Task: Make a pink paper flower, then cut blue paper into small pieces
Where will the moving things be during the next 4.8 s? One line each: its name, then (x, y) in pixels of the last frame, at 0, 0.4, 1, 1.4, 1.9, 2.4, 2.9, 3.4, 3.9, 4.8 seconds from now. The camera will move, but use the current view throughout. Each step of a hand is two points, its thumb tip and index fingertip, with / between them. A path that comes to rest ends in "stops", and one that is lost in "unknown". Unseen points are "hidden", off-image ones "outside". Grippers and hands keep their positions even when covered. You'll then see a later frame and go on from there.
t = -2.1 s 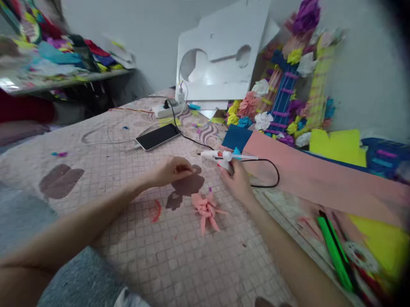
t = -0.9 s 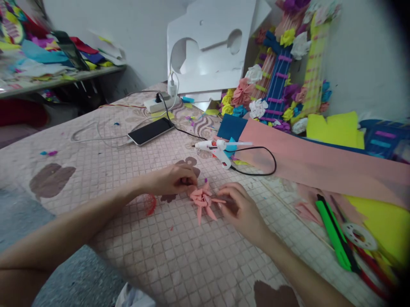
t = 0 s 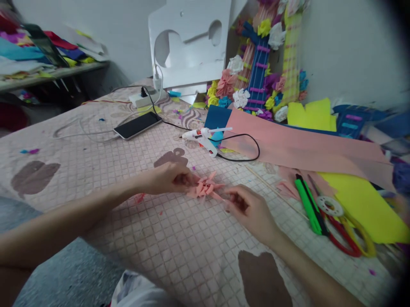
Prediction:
pink paper flower: (206, 188) (212, 190) (217, 191) (219, 190) (216, 189) (214, 187) (218, 193) (217, 191) (219, 191) (219, 186)
thin wooden stick: (274, 192) (274, 192) (274, 192) (269, 185) (250, 193) (226, 201) (240, 189) (235, 198) (234, 202) (228, 205)
left hand: (191, 191)/(190, 187) (197, 195)/(188, 195) (201, 178)/(200, 178) (202, 178)/(199, 180) (204, 197)/(198, 197) (199, 185)/(200, 185) (222, 184)/(218, 188) (215, 182)/(204, 184) (218, 207)/(220, 193) (220, 205)/(224, 205)
right hand: (228, 201)/(225, 196) (235, 198)/(232, 200) (237, 215)/(232, 216) (276, 190)/(271, 185) (253, 197)/(246, 195) (229, 206)/(223, 197) (249, 199)/(244, 199) (246, 204)/(236, 199) (246, 206)/(237, 203) (232, 208)/(224, 200)

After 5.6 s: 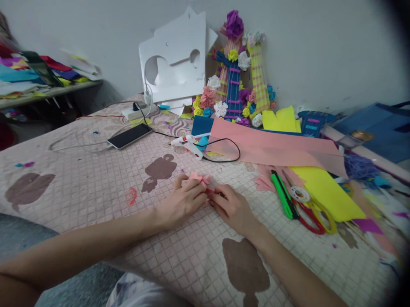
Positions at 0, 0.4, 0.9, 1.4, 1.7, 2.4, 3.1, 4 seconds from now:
left hand: (207, 200)/(205, 199) (204, 198)/(203, 200) (206, 198)/(203, 200) (205, 198)/(202, 200) (205, 198)/(202, 200) (201, 193)/(202, 197) stops

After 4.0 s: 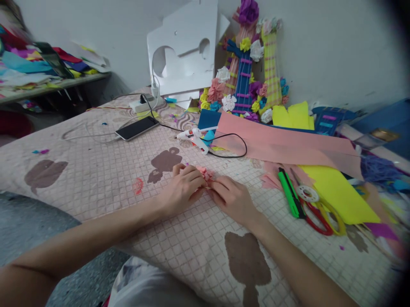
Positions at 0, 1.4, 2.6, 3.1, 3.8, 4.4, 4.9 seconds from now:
pink paper flower: (205, 175) (202, 181) (199, 181) (198, 182) (198, 182) (199, 183) (200, 187)
thin wooden stick: hidden hidden hidden hidden hidden (210, 195) (221, 194)
left hand: (205, 188)/(205, 189) (199, 197)/(207, 197) (200, 194)/(199, 197) (198, 196)/(201, 199) (196, 195)/(200, 195) stops
right hand: (213, 190)/(209, 189) (209, 195)/(206, 194) (205, 198)/(204, 198) (205, 199)/(201, 196) (207, 198)/(201, 197) (205, 201)/(204, 203) (201, 207)/(201, 210)

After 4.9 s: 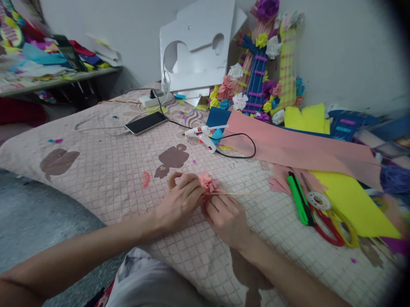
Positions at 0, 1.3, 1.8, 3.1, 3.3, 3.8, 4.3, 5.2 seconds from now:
left hand: (205, 195)/(206, 194) (209, 199)/(205, 205) (203, 202)/(207, 203) (202, 199)/(207, 199) (202, 199)/(206, 200) (206, 199)/(209, 201) (204, 196)/(207, 198) (204, 197)/(204, 200)
right hand: (207, 205)/(206, 208) (214, 198)/(212, 200) (212, 200)/(212, 202) (214, 202)/(212, 203) (214, 201)/(212, 201) (211, 206)/(209, 207) (211, 210)/(207, 209) (210, 209)/(208, 208)

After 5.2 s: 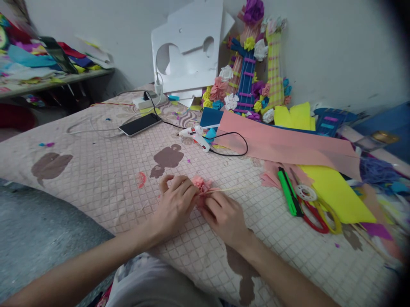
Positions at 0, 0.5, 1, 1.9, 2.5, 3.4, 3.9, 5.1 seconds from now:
right hand: (204, 205)/(203, 204) (209, 196)/(207, 197) (204, 198)/(204, 197) (205, 197)/(202, 194) (206, 197)/(203, 194) (203, 204)/(201, 206) (202, 206)/(199, 208) (206, 197)/(201, 195)

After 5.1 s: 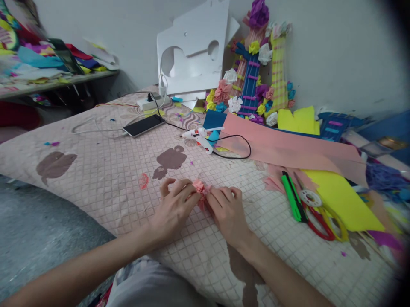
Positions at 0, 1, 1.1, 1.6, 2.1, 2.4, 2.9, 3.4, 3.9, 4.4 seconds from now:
pink paper flower: (201, 191) (202, 192) (201, 192) (201, 190) (201, 190) (202, 191) (197, 191) (196, 191) (186, 179) (173, 155)
thin wooden stick: hidden hidden hidden hidden (218, 207) (260, 209) (267, 198) (267, 198) hidden hidden
left hand: (195, 198)/(203, 199) (194, 198)/(201, 196) (194, 199)/(201, 197) (195, 198)/(200, 199) (196, 199)/(200, 200) (194, 198)/(200, 200) (190, 195)/(193, 198) (189, 198)/(194, 201) (178, 186)/(185, 188) (167, 162)/(174, 161)
right hand: (209, 200)/(204, 198) (208, 202)/(207, 202) (209, 199)/(208, 200) (206, 200)/(203, 200) (227, 212)/(224, 213) (263, 217)/(260, 214) (224, 192)/(217, 188) (217, 168)/(216, 163) (193, 143)/(195, 141) (205, 152)/(206, 154)

